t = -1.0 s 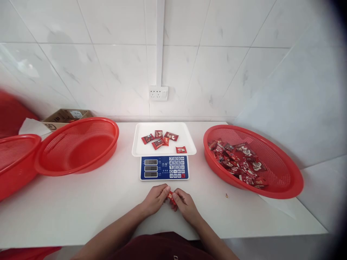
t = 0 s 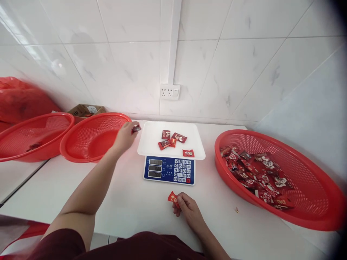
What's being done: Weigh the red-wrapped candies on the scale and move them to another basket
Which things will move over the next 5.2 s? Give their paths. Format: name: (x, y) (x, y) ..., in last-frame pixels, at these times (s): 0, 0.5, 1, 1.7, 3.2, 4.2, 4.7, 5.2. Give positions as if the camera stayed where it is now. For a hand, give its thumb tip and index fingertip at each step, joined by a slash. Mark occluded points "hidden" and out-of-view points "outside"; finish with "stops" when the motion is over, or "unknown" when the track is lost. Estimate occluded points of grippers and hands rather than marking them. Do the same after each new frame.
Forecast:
dark red candy packet: (136, 129) (100, 135) stops
dark red candy packet: (164, 144) (164, 144) (165, 143) (111, 136) stops
red candy with white label: (188, 153) (188, 153) (188, 153) (188, 153) (188, 153) (188, 153) (188, 153) (172, 135)
orange-red candy with yellow print: (173, 198) (166, 178) (161, 189) (160, 190) (157, 194) stops
left hand: (136, 132)/(139, 125) (170, 180)/(172, 175) (166, 146)/(165, 144) (148, 132)/(148, 130) (172, 135)/(175, 133) (146, 131)/(147, 128) (180, 144)/(188, 144) (171, 136)/(170, 136)
right hand: (177, 195)/(176, 206) (174, 180)/(170, 188) (165, 189)/(165, 197) (164, 190)/(165, 198) (160, 194)/(163, 202) stops

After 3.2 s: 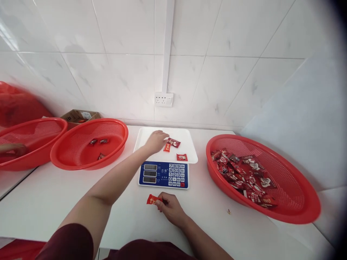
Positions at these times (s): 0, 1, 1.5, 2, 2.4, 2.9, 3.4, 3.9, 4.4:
red candy with white label: (182, 157) (182, 157) (182, 157) (166, 140) (142, 146) (105, 156) stops
orange-red candy with yellow print: (152, 200) (151, 200) (150, 199) (151, 200) (152, 195) (169, 151) stops
left hand: (167, 140)/(169, 138) (141, 137)/(142, 134) (174, 149)/(181, 149) (165, 142)/(164, 141) (119, 138)/(114, 134) (172, 205)/(174, 207) (176, 206)/(177, 211) (176, 204)/(176, 209) (178, 204)/(178, 207)
right hand: (155, 199)/(158, 208) (153, 200)/(157, 208) (153, 201)/(157, 206) (153, 201)/(157, 207) (155, 197)/(157, 204) (181, 150)/(179, 145) (220, 170)/(219, 160) (237, 170)/(229, 162) (248, 156)/(246, 147)

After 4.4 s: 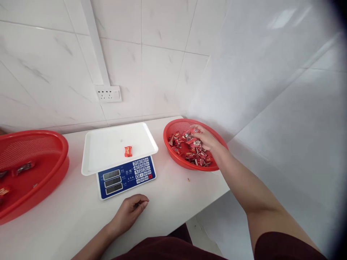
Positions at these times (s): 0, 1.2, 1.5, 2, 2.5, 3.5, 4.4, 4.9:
red candy with gold label: hidden hidden hidden (142, 198) (153, 173) (119, 137) (121, 136) (114, 144)
red and black candy packet: hidden (124, 207) (138, 212) (133, 206) (136, 203) (142, 199) (135, 205) (138, 202)
red candy with round white logo: hidden hidden hidden hidden (135, 224) (133, 221) (125, 221) (128, 214)
left hand: (147, 200)/(149, 203) (131, 210)/(132, 198) (146, 220)/(146, 211) (138, 207)/(141, 204) (137, 210)/(141, 200) (138, 206)/(138, 210) (129, 208)/(128, 218) (131, 204)/(130, 215)
right hand: (191, 135)/(189, 128) (135, 164)/(134, 145) (138, 203)/(134, 202) (145, 199)/(148, 204) (155, 169)/(155, 170) (144, 196)/(149, 197) (122, 135)/(123, 134) (132, 184)/(126, 179)

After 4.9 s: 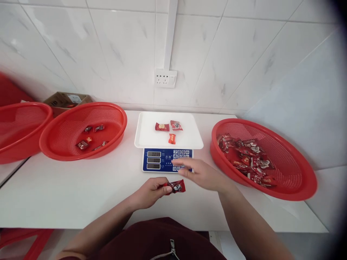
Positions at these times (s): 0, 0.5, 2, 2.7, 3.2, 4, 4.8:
red and black candy packet: (177, 186) (187, 180) (189, 141) stops
red candy with round white logo: (165, 192) (167, 187) (168, 143) (159, 138) stops
left hand: (173, 186)/(169, 194) (176, 189)/(175, 186) (165, 146)/(162, 139) (177, 211)/(178, 213) (181, 210)/(183, 211) (182, 206)/(184, 209) (182, 208)/(186, 209)
right hand: (179, 169)/(172, 162) (192, 180)/(194, 187) (182, 189)/(178, 187) (237, 162)/(233, 154) unknown

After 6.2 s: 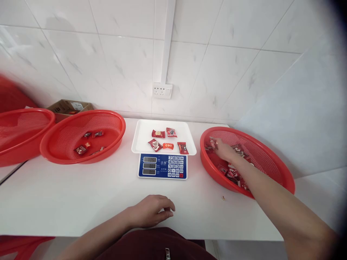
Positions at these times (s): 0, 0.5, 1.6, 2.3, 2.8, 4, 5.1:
orange-red candy with yellow print: (168, 146) (168, 146) (168, 146) (168, 146) (169, 147) (163, 198) (231, 159)
red candy packet: (214, 144) (193, 135) (174, 142) stops
left hand: (171, 214)/(176, 214) (173, 211)/(177, 211) (175, 232)/(180, 222) (154, 158)/(155, 158) (168, 148)/(171, 147) (169, 205)/(168, 198) (152, 153)/(154, 151)
right hand: (212, 149)/(212, 145) (190, 138)/(187, 129) (163, 224)/(154, 195) (167, 202)/(162, 193) (168, 198)/(163, 190) (167, 198)/(167, 202) (235, 164)/(237, 163)

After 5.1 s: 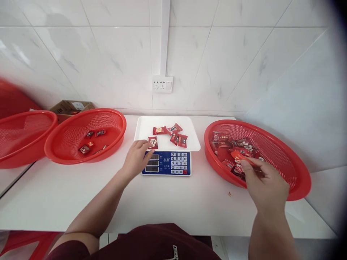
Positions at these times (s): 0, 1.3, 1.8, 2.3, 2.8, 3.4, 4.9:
red candy with gold label: (159, 130) (162, 131) (112, 118) (96, 145) stops
red candy with round white logo: (153, 142) (153, 142) (153, 142) (153, 142) (168, 142) (91, 140) (91, 140)
red candy packet: (175, 138) (175, 138) (175, 138) (175, 138) (175, 138) (175, 138) (168, 133)
left hand: (153, 150)/(155, 148) (163, 134)/(164, 126) (113, 122)/(112, 113) (130, 135)/(126, 133) (163, 143)/(173, 141) (160, 129)/(160, 126) (164, 135)/(167, 133)
right hand: (243, 161)/(244, 159) (191, 188)/(184, 185) (171, 196)/(165, 196) stops

